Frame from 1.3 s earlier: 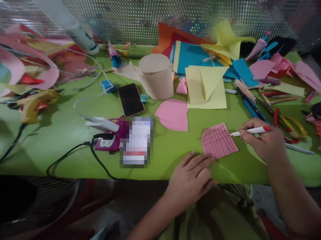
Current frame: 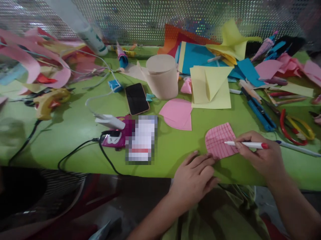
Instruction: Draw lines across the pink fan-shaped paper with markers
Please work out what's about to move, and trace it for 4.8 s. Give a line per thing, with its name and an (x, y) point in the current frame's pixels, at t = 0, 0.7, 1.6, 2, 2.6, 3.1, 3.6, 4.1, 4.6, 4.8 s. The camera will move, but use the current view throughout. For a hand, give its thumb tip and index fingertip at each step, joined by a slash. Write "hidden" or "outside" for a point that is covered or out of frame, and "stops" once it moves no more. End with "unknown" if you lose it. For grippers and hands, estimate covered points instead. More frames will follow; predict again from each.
white marker with red end: (246, 144) (260, 142) (234, 153) (232, 156) (250, 151) (267, 150) (237, 161) (245, 158) (269, 158) (273, 158)
right hand: (237, 142)/(236, 143) (250, 138)/(250, 142) (225, 153)/(224, 153) (223, 154)/(221, 155) (240, 148)/(240, 149) (257, 146)/(256, 147) (228, 159)/(226, 159) (234, 155)/(233, 155) (257, 153)/(257, 153) (260, 154)/(260, 153)

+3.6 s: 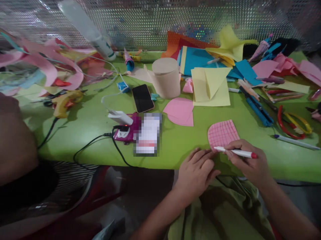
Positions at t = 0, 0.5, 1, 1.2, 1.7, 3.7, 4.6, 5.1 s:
white marker with red end: (236, 152) (243, 150) (266, 149) (270, 150) (240, 154) (282, 151) (280, 158) (279, 163)
left hand: (221, 171)/(214, 169) (220, 170)/(215, 169) (217, 168)/(214, 170) (218, 169)/(214, 170) (220, 173)/(213, 169) (213, 162)/(213, 162) (263, 176)/(260, 169) (263, 162)/(263, 146)
right hand: (227, 151)/(226, 151) (233, 148)/(233, 148) (256, 145)/(256, 146) (258, 147)/(258, 146) (229, 153)/(228, 151) (275, 151)/(272, 147) unknown

